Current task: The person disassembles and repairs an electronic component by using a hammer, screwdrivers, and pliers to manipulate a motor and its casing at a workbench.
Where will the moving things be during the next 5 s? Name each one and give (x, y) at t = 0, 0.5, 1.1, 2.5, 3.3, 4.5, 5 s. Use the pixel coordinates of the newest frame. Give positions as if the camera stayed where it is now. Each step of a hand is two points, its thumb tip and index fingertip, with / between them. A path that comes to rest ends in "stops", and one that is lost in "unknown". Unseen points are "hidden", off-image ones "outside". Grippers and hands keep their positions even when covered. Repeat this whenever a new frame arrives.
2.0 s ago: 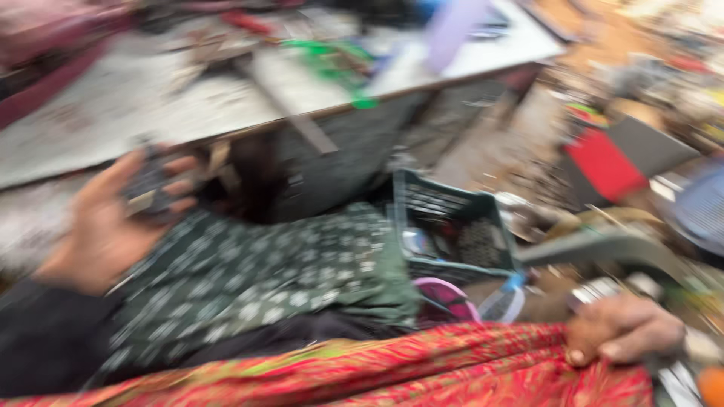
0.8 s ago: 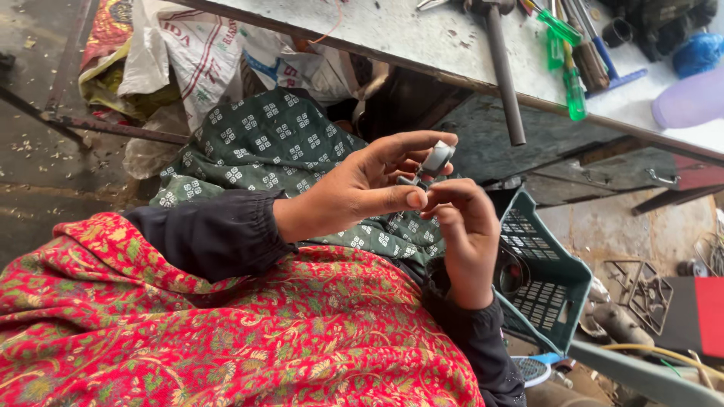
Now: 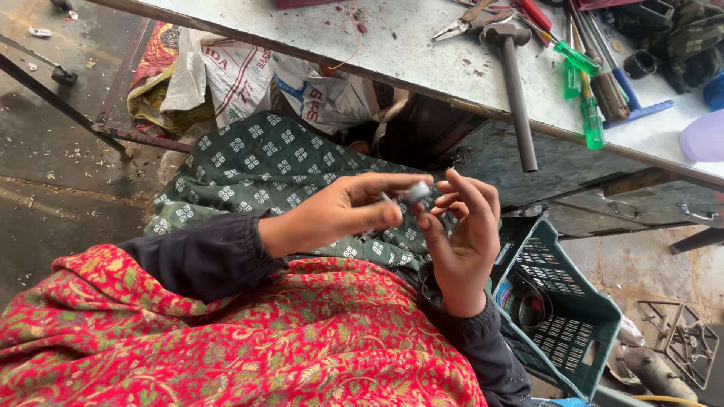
small black mechanism with silver motor: (405, 198) (394, 210) (403, 213) (388, 203) (380, 207) (374, 226) (367, 222)
left hand: (399, 216)/(426, 181) (404, 253)/(423, 167) (399, 229)/(424, 194) (383, 214)/(403, 193) (374, 217)/(396, 197) (371, 243)/(396, 226) (362, 239)/(386, 217)
right hand: (421, 213)/(450, 178) (418, 220)/(429, 190) (441, 222)/(441, 198) (418, 214)/(415, 190) (408, 218)/(406, 201) (406, 239)/(400, 224) (404, 227)/(393, 215)

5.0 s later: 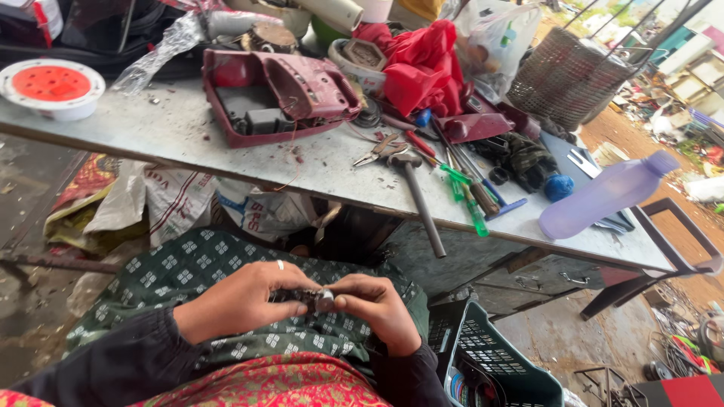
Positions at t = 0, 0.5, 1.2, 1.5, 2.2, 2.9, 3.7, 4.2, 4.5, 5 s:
small black mechanism with silver motor: (305, 300) (293, 289) (306, 273) (301, 253) (383, 297) (396, 305) (371, 300) (379, 317) (383, 314) (367, 302)
left hand: (301, 314)/(321, 293) (293, 296)/(308, 279) (299, 280)/(314, 270) (302, 263)/(310, 247) (383, 283)/(398, 282) (396, 319)/(412, 293) (370, 310)/(387, 287) (359, 316)/(380, 307) (360, 316)/(380, 306) (368, 317)/(371, 291)
right hand: (337, 301)/(327, 292) (326, 303)/(325, 271) (326, 302)/(347, 294) (354, 286)/(371, 276) outside (420, 320)/(431, 302) (405, 308)/(410, 292) (391, 324)/(391, 307) (401, 315)/(392, 308) (385, 305)/(384, 301)

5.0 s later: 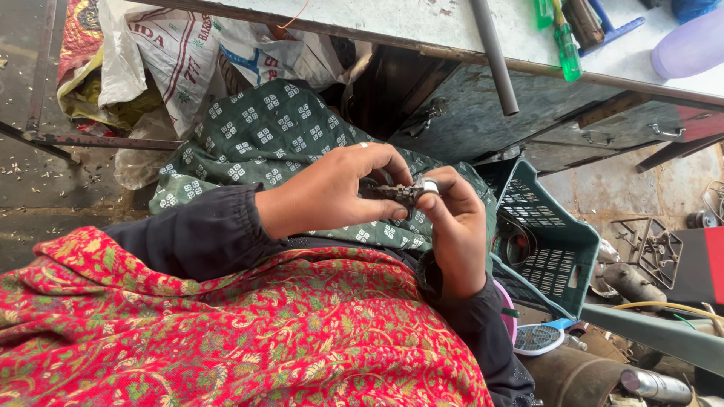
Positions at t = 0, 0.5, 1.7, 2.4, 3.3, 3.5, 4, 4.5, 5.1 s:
small black mechanism with silver motor: (400, 193) (396, 194) (388, 185) (387, 196) (371, 169) (353, 173) (308, 184) (308, 190) (314, 172)
left hand: (401, 212)/(405, 180) (391, 207)/(402, 190) (382, 210)/(389, 182) (383, 221)/(399, 194) (364, 192)/(374, 165) (353, 193)/(360, 151) (300, 181)/(326, 162) (306, 177)/(332, 189) (322, 177)/(335, 142)
right hand: (423, 197)/(422, 192) (437, 187)/(417, 187) (406, 188)/(419, 164) (426, 183)/(400, 178) (392, 170)/(399, 148) (371, 165)/(379, 143) (324, 177)/(323, 166) (324, 181)/(322, 176) (329, 193)/(337, 152)

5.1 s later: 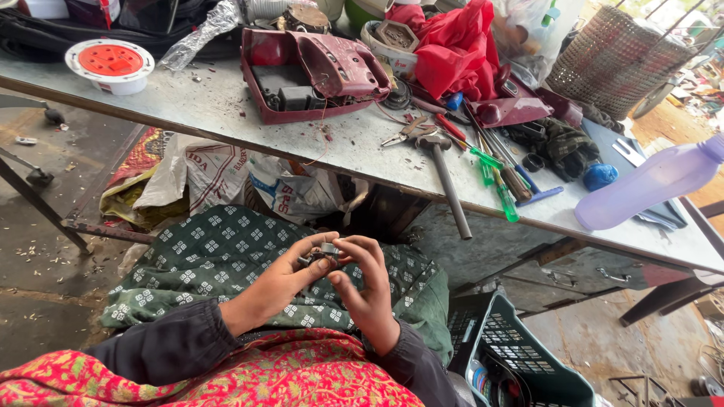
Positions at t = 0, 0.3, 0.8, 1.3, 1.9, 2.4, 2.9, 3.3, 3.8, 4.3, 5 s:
small black mechanism with silver motor: (320, 256) (322, 261) (322, 261) (329, 243) (320, 251) (318, 256) (318, 263) (326, 262) (330, 295) (332, 264) (321, 254)
left hand: (325, 260)/(338, 236) (335, 274)/(341, 245) (331, 269)/(333, 253) (327, 270)/(326, 225) (323, 265)/(317, 248) (323, 270)/(321, 245) (320, 267)/(323, 253) (322, 259)/(327, 251) (328, 267)/(338, 240) (324, 252)/(330, 243) (318, 259)/(314, 224)
right hand: (330, 271)/(340, 240) (338, 268)/(335, 255) (323, 274)/(325, 257) (331, 269)/(330, 240) (334, 264)/(341, 238) (335, 265)/(343, 243) (327, 269)/(334, 252) (331, 271)/(341, 257) (347, 276)/(345, 250) (353, 250)/(344, 233) (343, 247)/(344, 241)

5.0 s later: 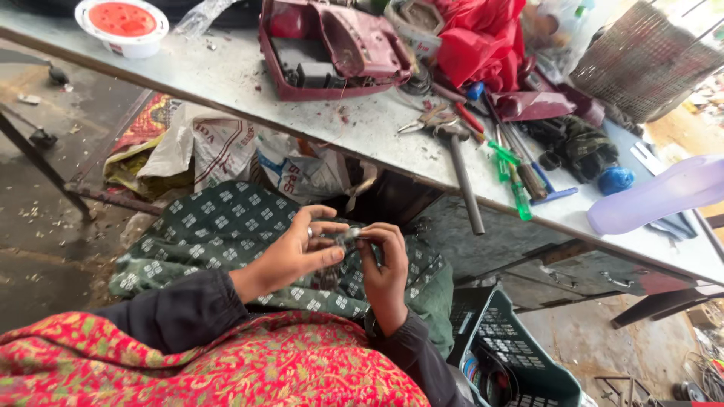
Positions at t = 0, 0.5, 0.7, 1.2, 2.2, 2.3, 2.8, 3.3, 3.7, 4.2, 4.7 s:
small black mechanism with silver motor: (339, 246) (338, 238) (337, 229) (334, 243) (322, 217) (325, 217) (351, 219) (355, 229) (327, 240) (334, 224) (291, 204)
left hand: (336, 251)/(333, 214) (335, 252)/(338, 227) (330, 237)/(340, 225) (330, 235)/(333, 223) (335, 236)/(336, 219) (337, 247)/(326, 207) (345, 259)/(353, 247) (350, 273)/(356, 246) (345, 263)/(354, 266) (339, 244)/(351, 215) (299, 197)/(310, 178)
right hand: (362, 241)/(364, 235) (357, 243)/(361, 236) (361, 246)/(358, 232) (350, 262)/(357, 230) (329, 266)/(333, 256) (347, 255)/(345, 255) (357, 260)/(357, 256) (368, 264)/(367, 264) (375, 251)/(369, 253) (346, 262)/(351, 242) (435, 188)/(441, 178)

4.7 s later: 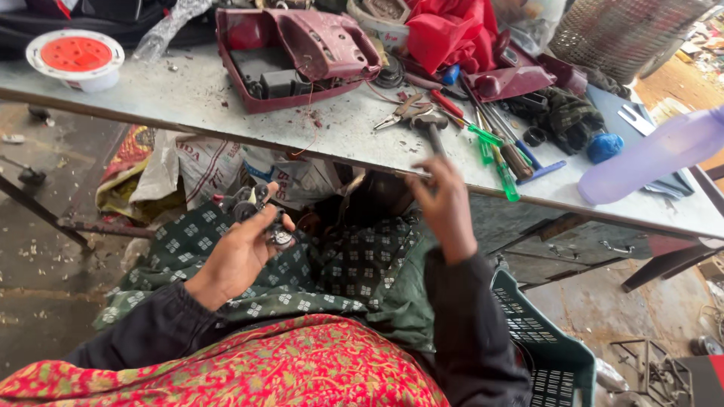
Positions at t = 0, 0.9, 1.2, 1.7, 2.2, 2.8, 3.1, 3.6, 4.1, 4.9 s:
small black mechanism with silver motor: (260, 215) (116, 233) (65, 236) (99, 168) (87, 193) (127, 220) (127, 220) (131, 225) (119, 217) (70, 209)
rusty metal pliers: (404, 113) (406, 91) (472, 38) (370, 169) (216, 258) (222, 267) (224, 274) (234, 277) (219, 286) (208, 276)
left hand: (266, 207)/(279, 184) (97, 238)/(147, 221) (5, 248)/(93, 207) (66, 188)/(106, 171) (44, 196)/(83, 174) (67, 212)/(136, 201) (66, 212)/(141, 210) (64, 226)/(134, 195) (72, 215)/(127, 213) (53, 219)/(62, 166)
right hand: (409, 180)/(414, 169) (404, 96)/(405, 91) (466, 55)/(465, 49) (400, 219)/(386, 166) (234, 292)/(227, 262) (231, 299)/(233, 274) (230, 304)/(244, 284) (243, 291)/(250, 272) (221, 316)/(234, 287) (230, 290)/(223, 280)

